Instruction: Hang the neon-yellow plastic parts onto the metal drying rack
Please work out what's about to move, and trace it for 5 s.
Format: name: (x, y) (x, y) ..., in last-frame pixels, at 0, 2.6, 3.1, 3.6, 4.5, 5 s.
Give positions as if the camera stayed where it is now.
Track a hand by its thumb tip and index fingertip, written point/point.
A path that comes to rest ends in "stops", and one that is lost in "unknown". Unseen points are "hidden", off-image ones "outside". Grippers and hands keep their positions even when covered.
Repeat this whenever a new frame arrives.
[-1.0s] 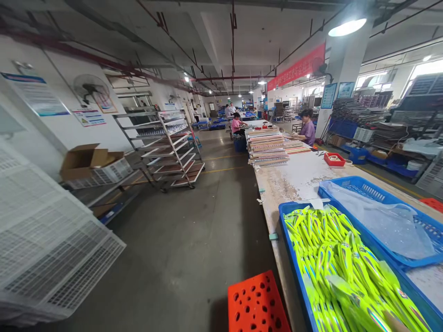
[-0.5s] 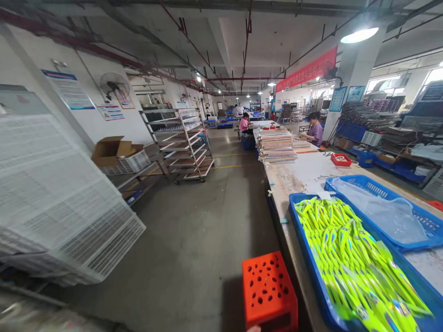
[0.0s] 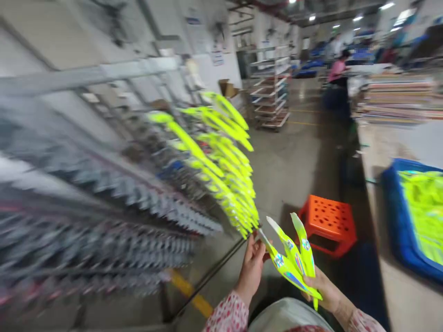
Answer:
bunch of neon-yellow plastic parts: (296, 261) hidden hidden (205, 196) (190, 182) (152, 172)
pink-stained metal hanger strip with clips: hidden (94, 211) (87, 197) (73, 197) (78, 209) (17, 188)
grey metal hanger strip with clips: hidden outside outside outside outside (32, 192)
left hand: (261, 243)/(258, 233) (102, 121)/(103, 116) outside (36, 103)/(29, 79) (25, 136)/(1, 142) unknown

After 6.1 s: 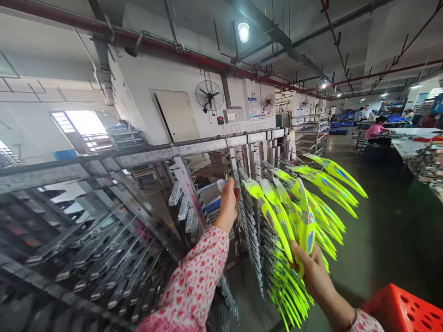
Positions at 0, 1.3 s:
bunch of neon-yellow plastic parts: (285, 219) (275, 238)
left hand: (234, 178)/(237, 187) (243, 190)/(243, 199)
right hand: (291, 241)/(292, 250) (276, 257)/(276, 261)

